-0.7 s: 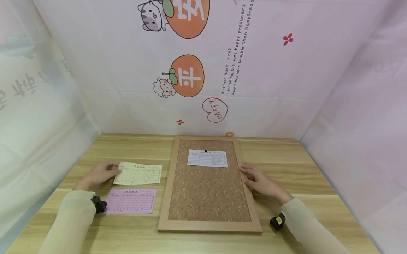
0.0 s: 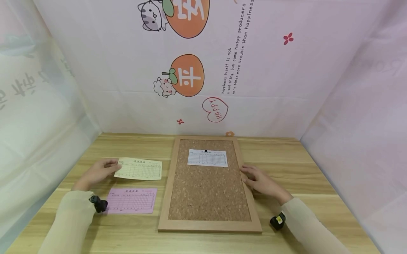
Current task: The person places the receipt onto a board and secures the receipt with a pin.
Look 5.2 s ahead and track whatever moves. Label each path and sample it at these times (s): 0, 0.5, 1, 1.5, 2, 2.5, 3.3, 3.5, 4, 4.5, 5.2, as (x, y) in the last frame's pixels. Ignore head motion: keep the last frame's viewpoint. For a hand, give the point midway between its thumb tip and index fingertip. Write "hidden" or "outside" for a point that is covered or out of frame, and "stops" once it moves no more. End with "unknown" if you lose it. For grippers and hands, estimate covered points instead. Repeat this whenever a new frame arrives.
yellow receipt: (138, 169) (138, 165) (141, 163) (150, 165) (161, 165) (173, 166) (185, 169) (187, 169) (194, 168) (199, 169) (205, 170)
left hand: (124, 163) (123, 161) (125, 159) (135, 160) (146, 159) (157, 159) (170, 161) (172, 161) (178, 160) (184, 161) (190, 163)
right hand: (246, 173) (246, 173) (245, 173) (246, 174) (246, 173) (245, 173) (244, 173) (243, 172) (236, 172) (230, 170) (230, 169)

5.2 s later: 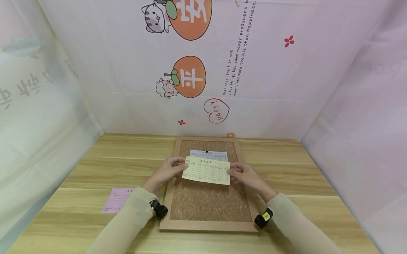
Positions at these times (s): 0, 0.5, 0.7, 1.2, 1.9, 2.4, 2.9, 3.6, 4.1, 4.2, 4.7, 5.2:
left hand: (192, 163) (193, 167) (194, 168) (194, 174) (193, 174) (192, 174) (192, 174) (192, 173) (193, 172) (193, 172) (193, 175) (193, 176)
right hand: (231, 170) (233, 173) (234, 174) (235, 178) (235, 178) (234, 178) (234, 177) stops

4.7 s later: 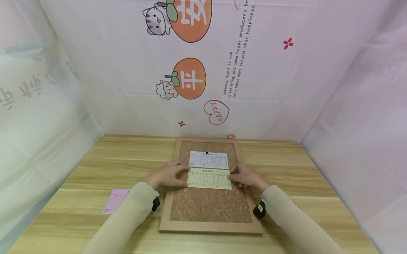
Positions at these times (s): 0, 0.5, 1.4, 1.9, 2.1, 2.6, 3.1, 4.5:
right hand: (234, 176) (233, 176) (251, 167) (259, 172) (261, 174) (260, 177) (261, 175) (258, 172)

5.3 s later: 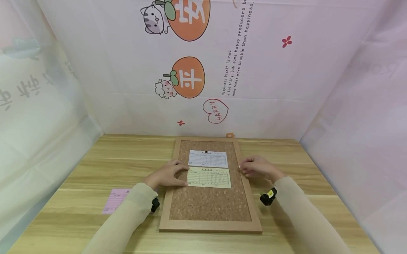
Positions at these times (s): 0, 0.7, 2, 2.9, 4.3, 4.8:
small pale push pin: (239, 167) (223, 163) (206, 166) stops
right hand: (244, 166) (227, 163) (210, 166) stops

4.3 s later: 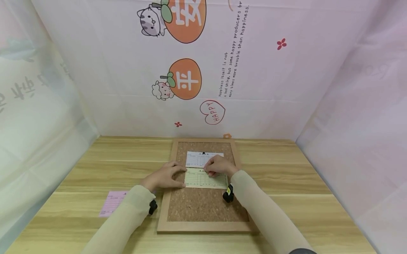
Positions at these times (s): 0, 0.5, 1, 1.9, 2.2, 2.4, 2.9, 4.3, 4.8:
left hand: (190, 178) (190, 178) (190, 178) (190, 177) (189, 178) (190, 178) (190, 178) (177, 171) (157, 174)
right hand: (208, 170) (208, 170) (209, 170) (222, 171) (228, 172) (234, 175) (242, 177) (245, 182) (245, 182)

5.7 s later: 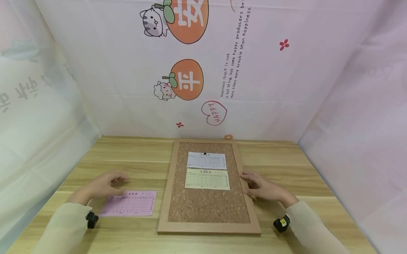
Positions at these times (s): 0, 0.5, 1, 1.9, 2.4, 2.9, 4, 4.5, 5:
pink receipt: (129, 203) (129, 203) (129, 204) (130, 203) (131, 202) (131, 198) (132, 189) (134, 184) (149, 184)
left hand: (132, 187) (121, 193) (118, 197) (119, 196) (120, 197) (120, 195) (122, 182) (122, 177) (140, 177)

